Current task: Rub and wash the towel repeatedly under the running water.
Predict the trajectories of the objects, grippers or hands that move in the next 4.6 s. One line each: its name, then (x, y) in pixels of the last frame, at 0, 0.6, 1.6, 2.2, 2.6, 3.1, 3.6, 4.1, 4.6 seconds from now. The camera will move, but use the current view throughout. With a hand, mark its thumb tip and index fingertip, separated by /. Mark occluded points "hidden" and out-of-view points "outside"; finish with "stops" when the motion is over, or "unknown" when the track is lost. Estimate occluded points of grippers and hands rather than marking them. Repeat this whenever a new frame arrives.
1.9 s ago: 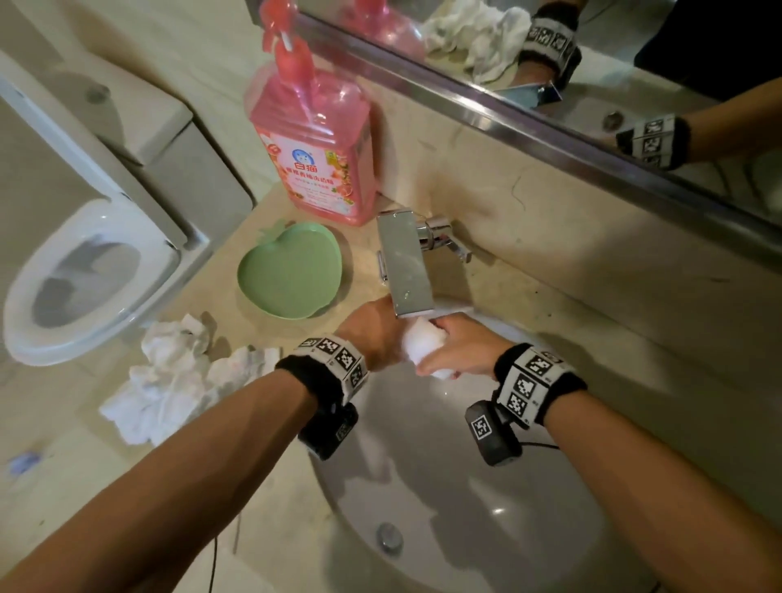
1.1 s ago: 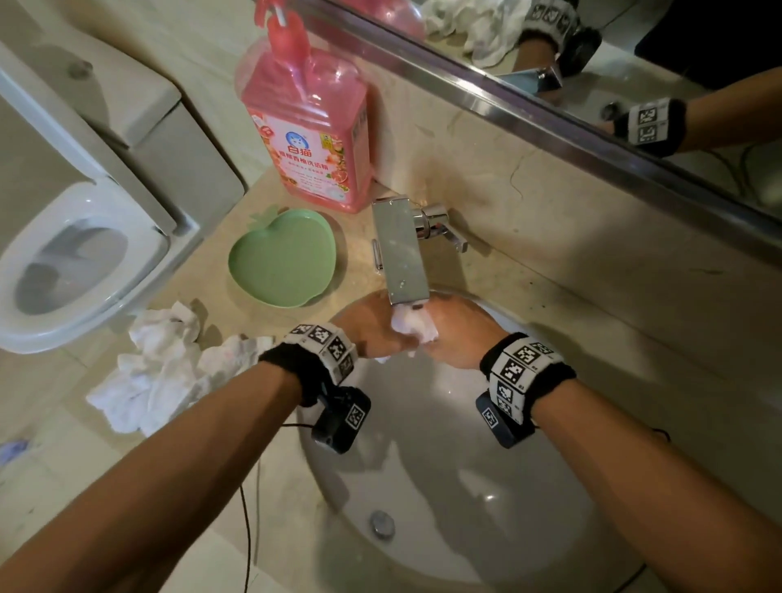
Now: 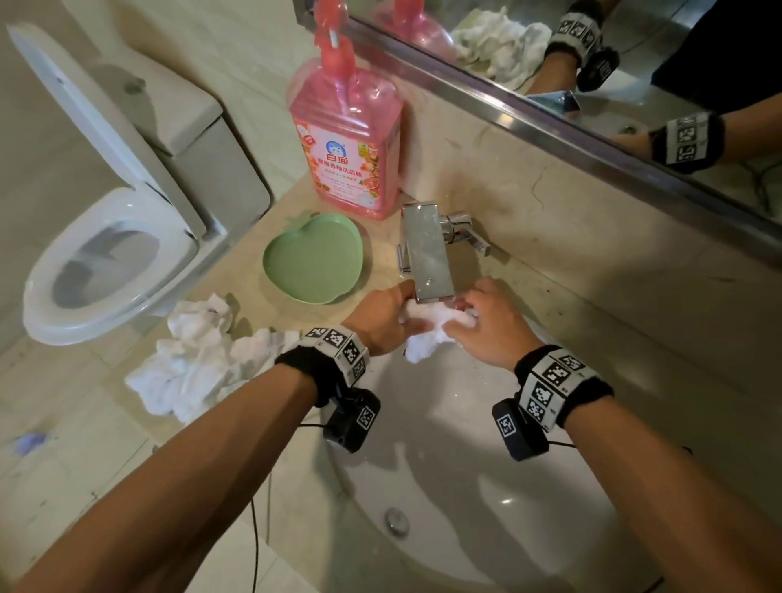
small white towel with red flower emblem: (430, 328) (408, 319) (441, 327) (440, 322) (413, 318) (408, 342) (429, 338) (429, 336) (423, 343)
left hand: (430, 321)/(422, 295) (399, 294)/(390, 293) (431, 313)/(425, 308) (407, 324)/(397, 309) (409, 334)/(417, 297) (393, 336)/(404, 298) (419, 334)/(412, 329) (413, 342)/(417, 332) (426, 347)/(416, 327)
right hand: (449, 325)/(451, 312) (423, 312)/(425, 309) (426, 357)/(429, 332) (431, 338)/(437, 321) (415, 337)/(417, 315) (408, 347)/(427, 326) (424, 348)/(440, 316) (452, 314)/(456, 306) (439, 319)/(425, 308)

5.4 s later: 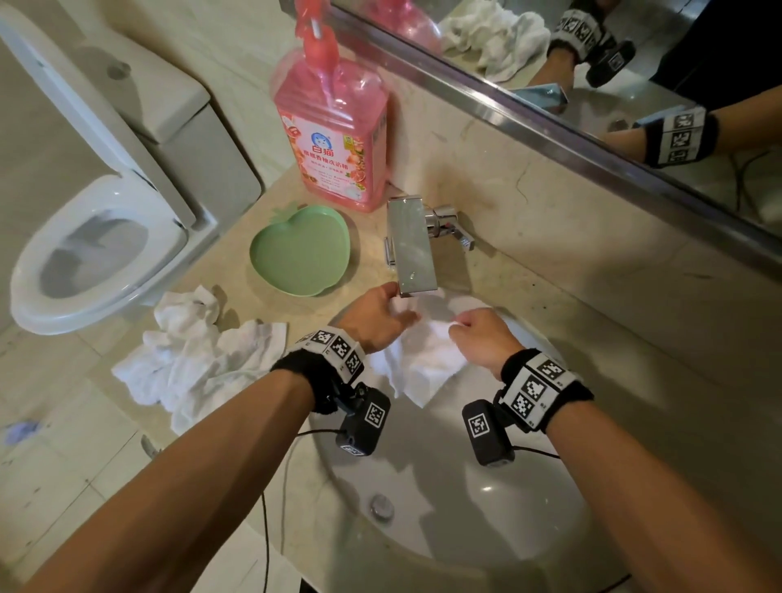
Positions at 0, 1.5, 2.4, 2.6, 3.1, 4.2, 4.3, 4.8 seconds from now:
small white towel with red flower emblem: (422, 352) (391, 334) (374, 335) (385, 337) (424, 333) (410, 327) (406, 320) (419, 345)
left hand: (419, 312)/(417, 291) (319, 296)/(331, 316) (324, 321)/(322, 338) (327, 311)/(323, 328) (377, 303)/(372, 319) (405, 317)/(406, 321) (400, 325)/(409, 322) (407, 333)/(406, 307)
right hand: (457, 329)/(454, 339) (457, 304)/(450, 306) (424, 291)/(417, 294) (440, 291)/(436, 306) (486, 283)/(479, 301) (413, 317)/(410, 297) (397, 345)/(399, 300) (446, 326)/(422, 310)

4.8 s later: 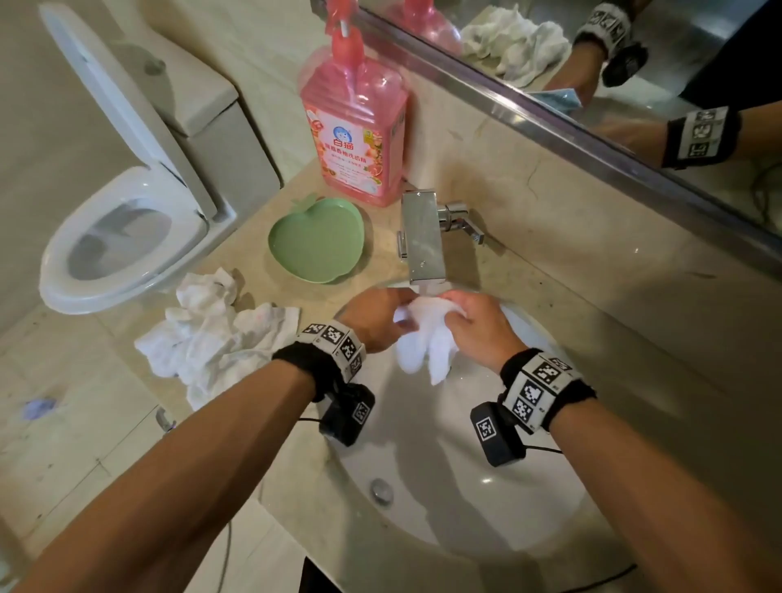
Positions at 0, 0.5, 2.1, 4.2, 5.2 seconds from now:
small white towel with red flower emblem: (426, 334) (427, 304) (430, 308) (438, 314) (435, 319)
left hand: (415, 322)/(416, 297) (416, 298)/(419, 298) (426, 302)/(431, 279) (417, 288)/(417, 276) (403, 313)/(410, 295)
right hand: (454, 316)/(431, 301) (406, 319)/(424, 283) (427, 318)/(432, 311) (448, 305)/(465, 292) (430, 326)/(452, 305)

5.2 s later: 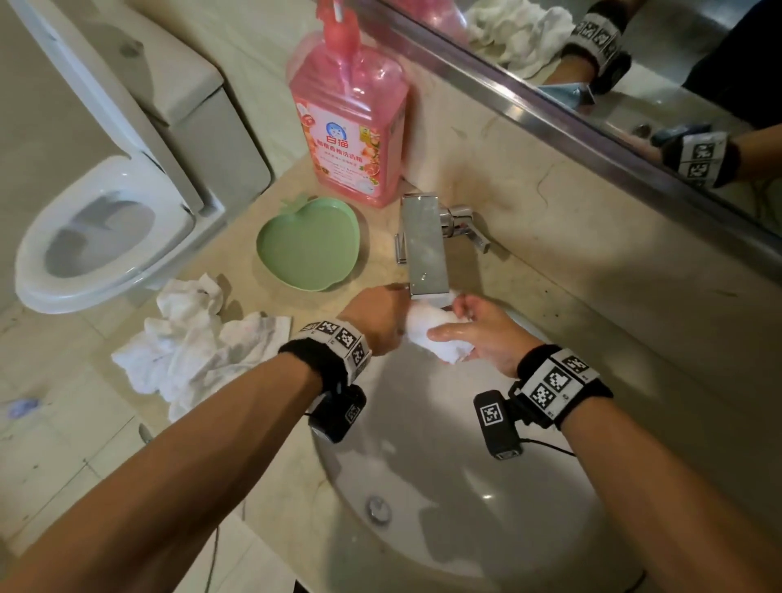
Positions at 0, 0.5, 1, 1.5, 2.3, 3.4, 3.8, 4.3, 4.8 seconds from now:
small white towel with red flower emblem: (434, 330) (434, 323) (429, 316) (392, 330) (424, 328) (400, 326) (425, 323) (426, 317) (430, 320)
right hand: (429, 339)/(452, 316) (424, 343)/(429, 330) (423, 326)/(428, 317) (399, 333)/(392, 313) (426, 319)/(432, 303) (418, 315)/(432, 318) (400, 329)/(431, 286) (445, 326)/(431, 296) (411, 348)/(419, 325)

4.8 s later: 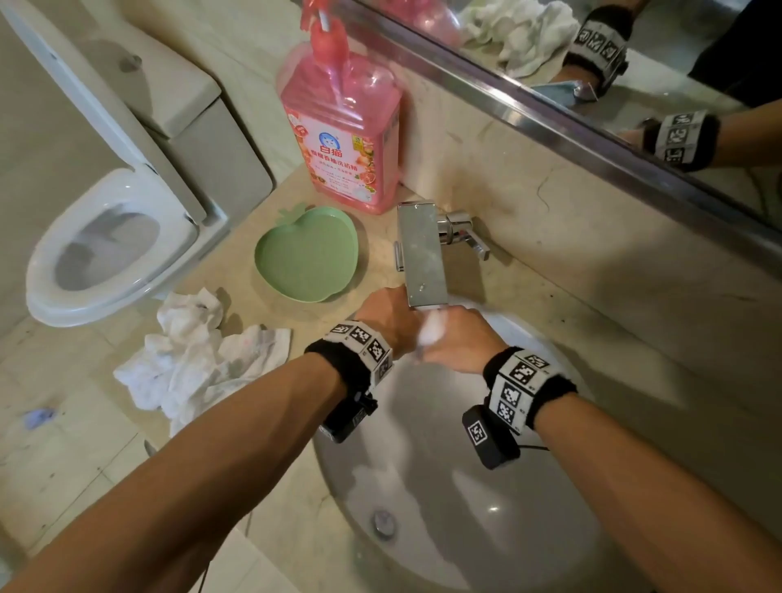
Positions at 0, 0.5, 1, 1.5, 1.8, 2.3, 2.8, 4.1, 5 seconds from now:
small white towel with red flower emblem: (431, 329) (433, 329) (411, 331) (395, 343) (413, 333) (433, 336) (413, 340) (431, 325) (436, 323)
left hand: (412, 313)/(407, 322) (422, 327)/(418, 321) (403, 313)/(408, 274) (397, 336)/(399, 309) (418, 321)/(405, 311) (406, 313)/(413, 297) (380, 315)/(391, 321) (420, 333)/(423, 300) (420, 330)/(413, 292)
right hand: (412, 358)/(420, 334) (428, 345)/(427, 333) (415, 334)/(407, 322) (400, 353)/(396, 315) (418, 342)/(419, 317) (462, 341)/(463, 301) (459, 330)/(435, 324) (416, 353)/(422, 305) (415, 335)/(432, 312)

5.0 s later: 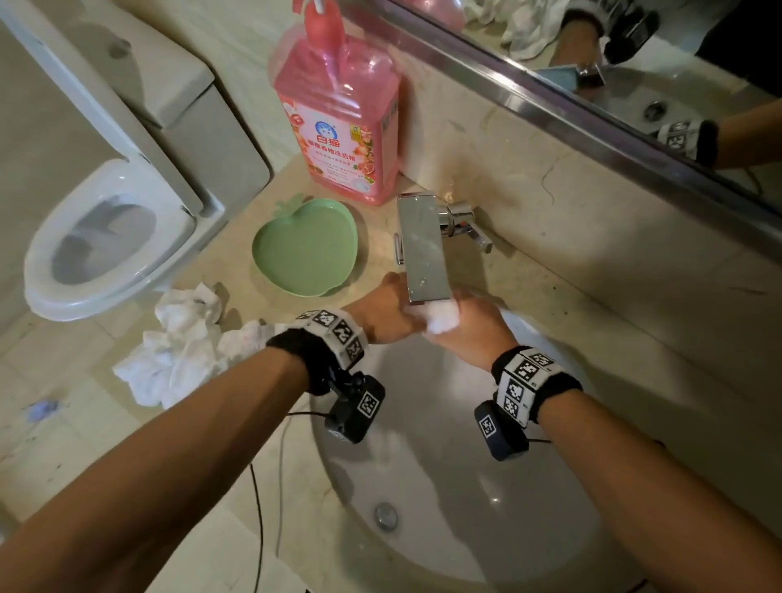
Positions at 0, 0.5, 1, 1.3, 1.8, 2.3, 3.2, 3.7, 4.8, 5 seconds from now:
small white towel with red flower emblem: (437, 317) (390, 333) (429, 328) (426, 355) (406, 347) (419, 337) (423, 324) (369, 316) (415, 351) (428, 333)
left hand: (422, 324)/(414, 285) (378, 323)/(370, 296) (417, 301)/(412, 325) (413, 322)/(428, 320) (394, 308)/(397, 313) (408, 308)/(391, 330) (387, 273)/(392, 285) (342, 249)/(348, 273) (392, 339)/(411, 293) (405, 318)/(396, 301)
right hand: (416, 329)/(433, 305) (400, 332)/(393, 317) (408, 328)/(421, 306) (409, 336)/(425, 323) (421, 312)/(423, 306) (429, 305)/(423, 319) (459, 307)/(466, 315) (415, 328)/(443, 341) (435, 327)/(407, 327) (460, 314)/(448, 313)

